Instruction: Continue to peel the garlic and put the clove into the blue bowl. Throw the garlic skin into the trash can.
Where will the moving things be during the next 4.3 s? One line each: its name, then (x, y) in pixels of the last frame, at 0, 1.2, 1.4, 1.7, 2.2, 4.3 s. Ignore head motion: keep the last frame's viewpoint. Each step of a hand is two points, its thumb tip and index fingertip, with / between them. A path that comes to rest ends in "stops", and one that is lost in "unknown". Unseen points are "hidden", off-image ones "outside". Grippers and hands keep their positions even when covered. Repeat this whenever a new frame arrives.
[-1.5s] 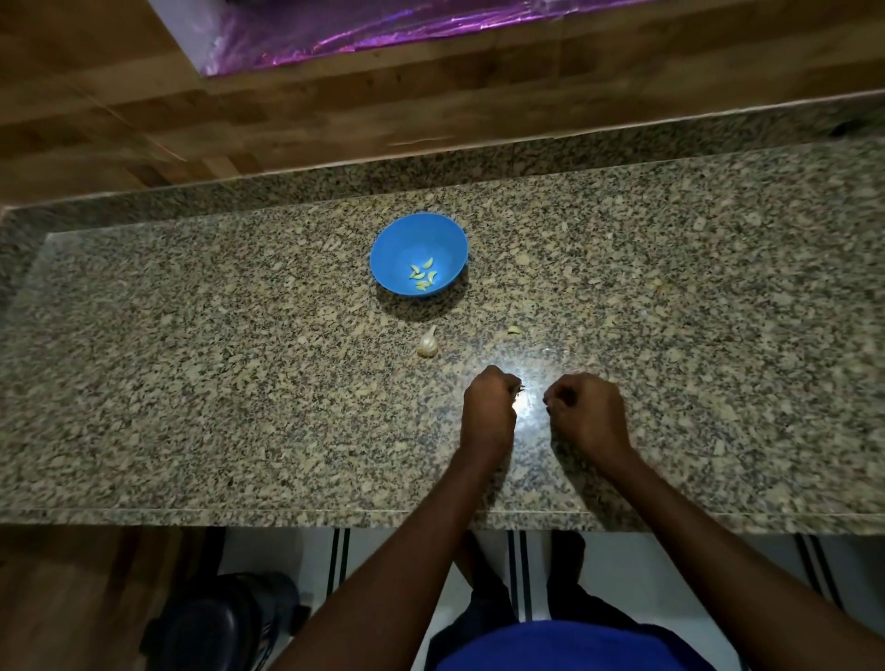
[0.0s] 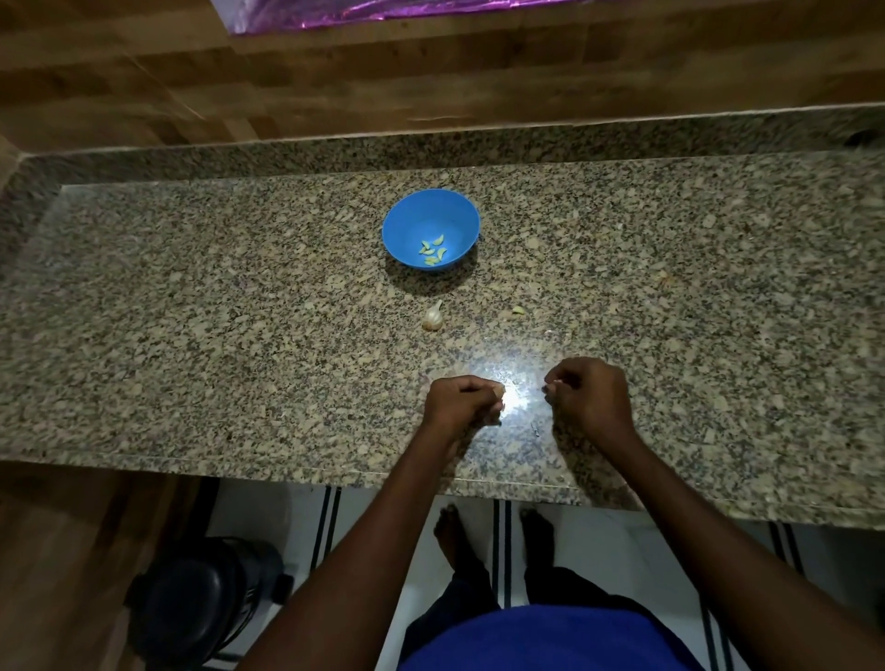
bits of garlic skin: (499, 397) (470, 411) (401, 415) (166, 520) outside hidden
left hand: (501, 396)/(501, 396) (469, 414)/(473, 410) (400, 420)/(400, 413) (174, 525)/(163, 517) outside (98, 599)/(107, 585)
right hand: (553, 390)/(550, 387) (521, 416)/(515, 414) (429, 424)/(430, 422) (201, 514)/(203, 510) outside (121, 590)/(133, 591)

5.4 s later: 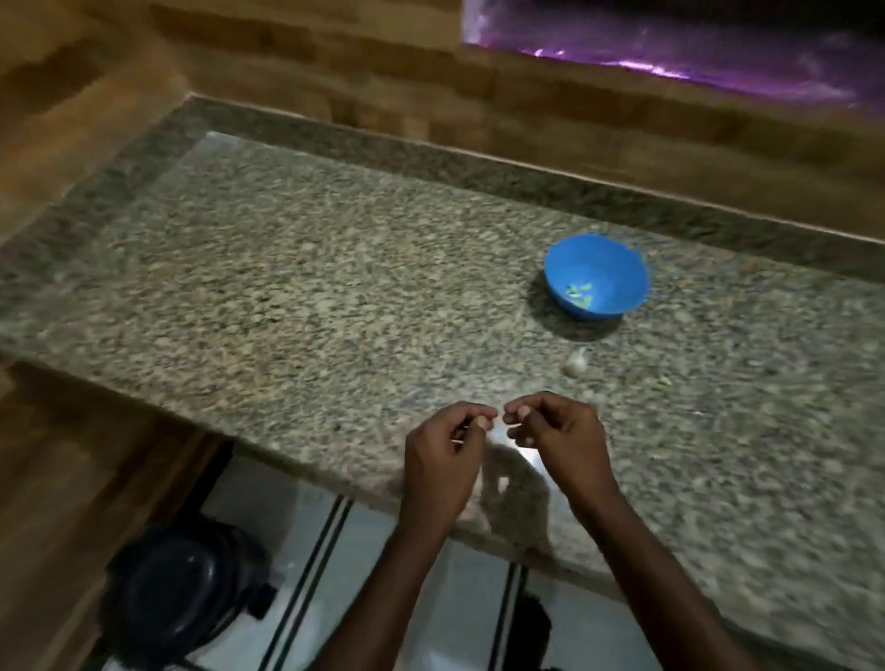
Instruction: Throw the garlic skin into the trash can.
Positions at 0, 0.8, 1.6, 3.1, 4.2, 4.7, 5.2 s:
garlic bulb: (575, 364) (575, 364) (575, 364) (652, 368) (574, 353) (564, 345) (564, 345)
peeled garlic clove: hidden (682, 365) (650, 344) hidden hidden hidden hidden
left hand: (479, 420)/(496, 419) (587, 404)/(592, 401) (574, 356)/(559, 338) (660, 369)/(657, 349) (578, 371)/(575, 345) (597, 426)/(608, 399) (594, 434)/(603, 396)
right hand: (526, 414)/(509, 417) (676, 374)/(677, 374) (647, 353)/(638, 359) (661, 380)/(661, 375) (648, 398)/(642, 397) (650, 410)/(653, 411) (651, 411)/(656, 416)

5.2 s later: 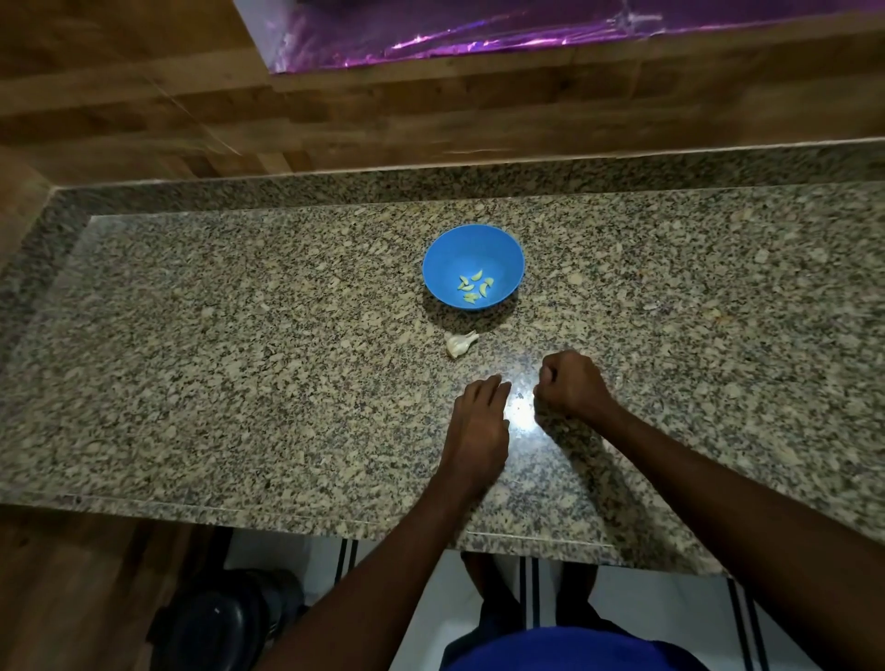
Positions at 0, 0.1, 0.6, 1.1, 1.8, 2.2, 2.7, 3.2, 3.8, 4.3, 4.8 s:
small garlic clove: (542, 393) (543, 393) (545, 392) (544, 395) (542, 399) (548, 399) (559, 398) (557, 395) (557, 390) (555, 396) (551, 404)
left hand: (502, 424)/(504, 385) (501, 427)/(504, 386) (502, 421)/(503, 381) (504, 422)/(502, 380) (540, 394)/(541, 397) (545, 395)/(545, 398) (552, 396)/(550, 395) (546, 391)/(547, 389) (546, 393)/(545, 391) (533, 398)/(530, 405) (540, 403)/(541, 401)
right hand: (550, 387)/(553, 392) (549, 388)/(554, 393) (551, 393)/(550, 398) (542, 389)/(547, 392) (545, 399)/(548, 399) (551, 393)/(558, 414) (565, 398)/(569, 409) (564, 390)/(566, 409) (567, 388)/(566, 407) (563, 395)/(568, 409) (553, 403)/(559, 414)

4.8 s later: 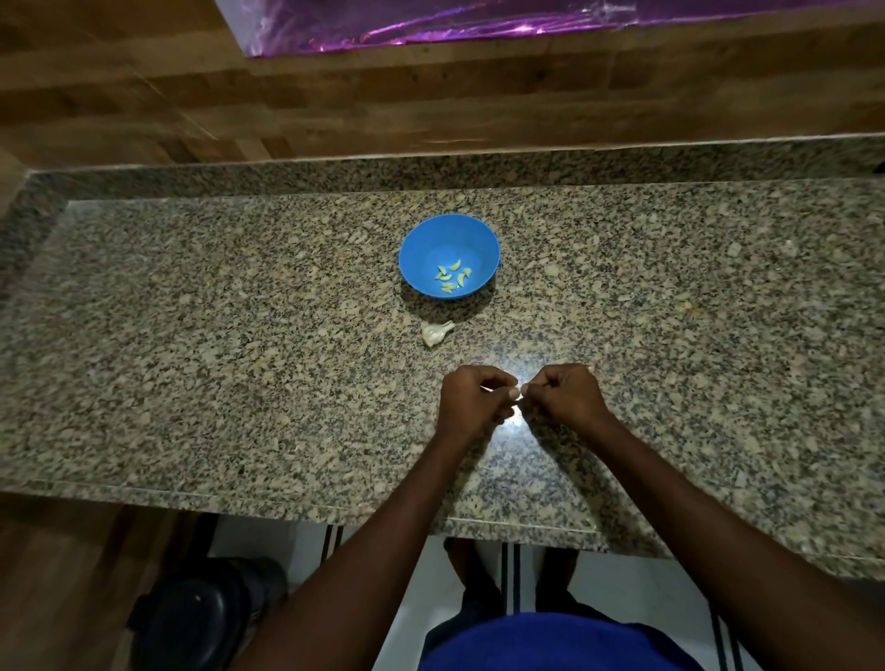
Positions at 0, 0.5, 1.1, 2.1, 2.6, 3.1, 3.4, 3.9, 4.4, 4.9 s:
small garlic clove: (521, 392) (525, 400) (523, 401) (513, 377) (509, 357) (501, 355) stops
papery garlic skin: hidden hidden hidden (527, 394) (527, 394) (541, 386) (553, 389) (550, 391) hidden hidden
left hand: (510, 391)/(511, 389) (513, 400)/(517, 395) (513, 405)/(518, 400) (513, 377)/(522, 369) (509, 359)/(510, 361) (478, 369)/(491, 363) (512, 393)/(513, 386) (542, 401)/(543, 395) (478, 426)/(493, 422) (518, 463)/(531, 451)
right hand: (524, 392)/(529, 402) (532, 403)/(529, 411) (537, 399)/(539, 408) (547, 384)/(546, 404) (542, 386)/(537, 390) (559, 385)/(553, 388) (570, 391)/(566, 390) (561, 399)/(556, 393) (584, 406)/(577, 408) (574, 439)/(572, 440)

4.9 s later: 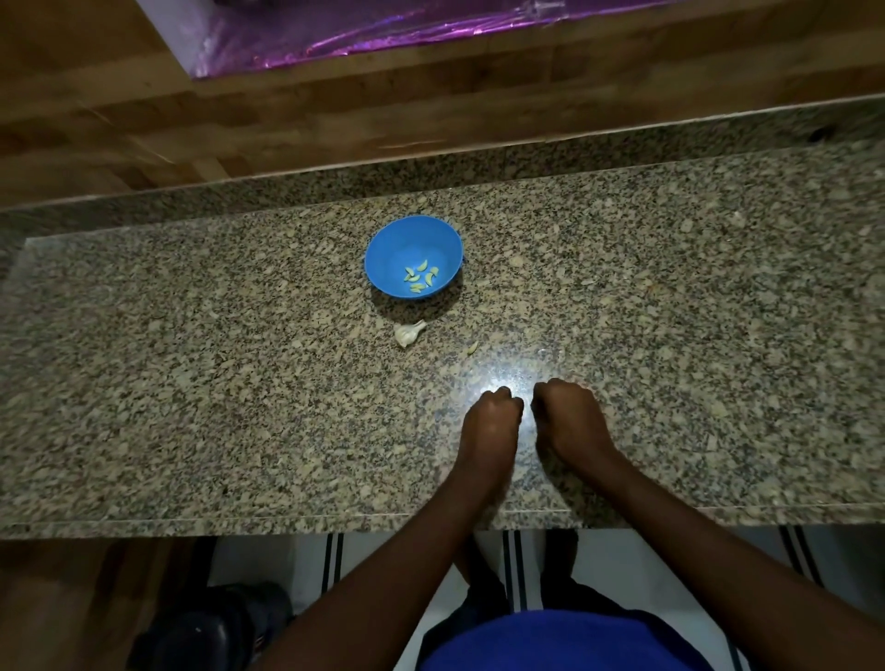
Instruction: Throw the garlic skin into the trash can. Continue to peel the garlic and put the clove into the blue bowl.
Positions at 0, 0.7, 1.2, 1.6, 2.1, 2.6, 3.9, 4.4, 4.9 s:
papery garlic skin: hidden (341, 454) outside outside outside hidden hidden hidden hidden
left hand: (499, 452)/(510, 438) (331, 465)/(330, 457) outside outside outside outside (18, 647)/(29, 629) (312, 419)/(326, 411) (413, 404)/(414, 376)
right hand: (550, 422)/(547, 423) (365, 441)/(360, 444) outside outside outside (183, 644)/(195, 618) (75, 595)/(72, 614) (359, 404)/(351, 419) (481, 361)/(476, 353)

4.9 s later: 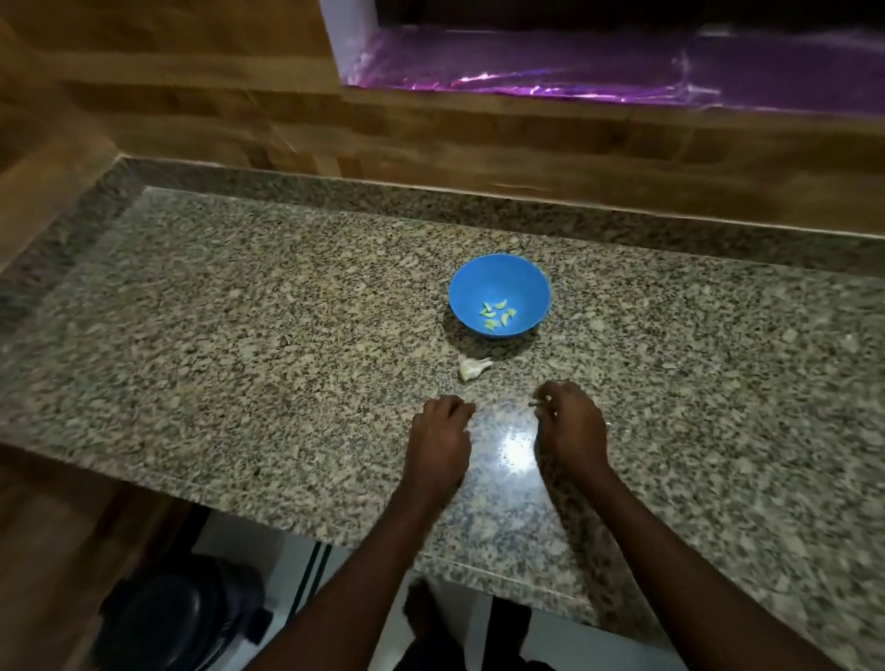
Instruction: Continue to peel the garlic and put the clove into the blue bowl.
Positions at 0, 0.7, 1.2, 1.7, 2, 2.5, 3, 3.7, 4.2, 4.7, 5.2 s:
garlic bulb: (472, 368) (472, 368) (478, 374) (480, 396) (486, 395) (504, 400) (484, 386) stops
small garlic clove: (536, 403) (516, 306) hidden hidden hidden hidden hidden hidden hidden hidden hidden
unpeeled garlic clove: hidden hidden hidden hidden hidden hidden (520, 402) (526, 409) (519, 421) (543, 418) (550, 420)
left hand: (462, 441)/(469, 413) (440, 406)/(456, 401) (466, 385)/(472, 367) (467, 406)/(475, 385) (477, 408)/(481, 384) (499, 415)/(499, 391) (488, 392)/(489, 378) (526, 417)/(521, 414) (507, 421)/(514, 422) (487, 429)/(495, 416) (513, 467)/(511, 425)
right hand: (542, 417)/(540, 408) (516, 304)/(516, 310) (489, 384)/(488, 387) (489, 405)/(484, 395) (494, 405)/(489, 399) (514, 413)/(505, 405) (518, 413)/(521, 404) (523, 422)/(532, 414) (530, 424)/(534, 421) (546, 424)/(545, 422) (547, 425)/(550, 424)

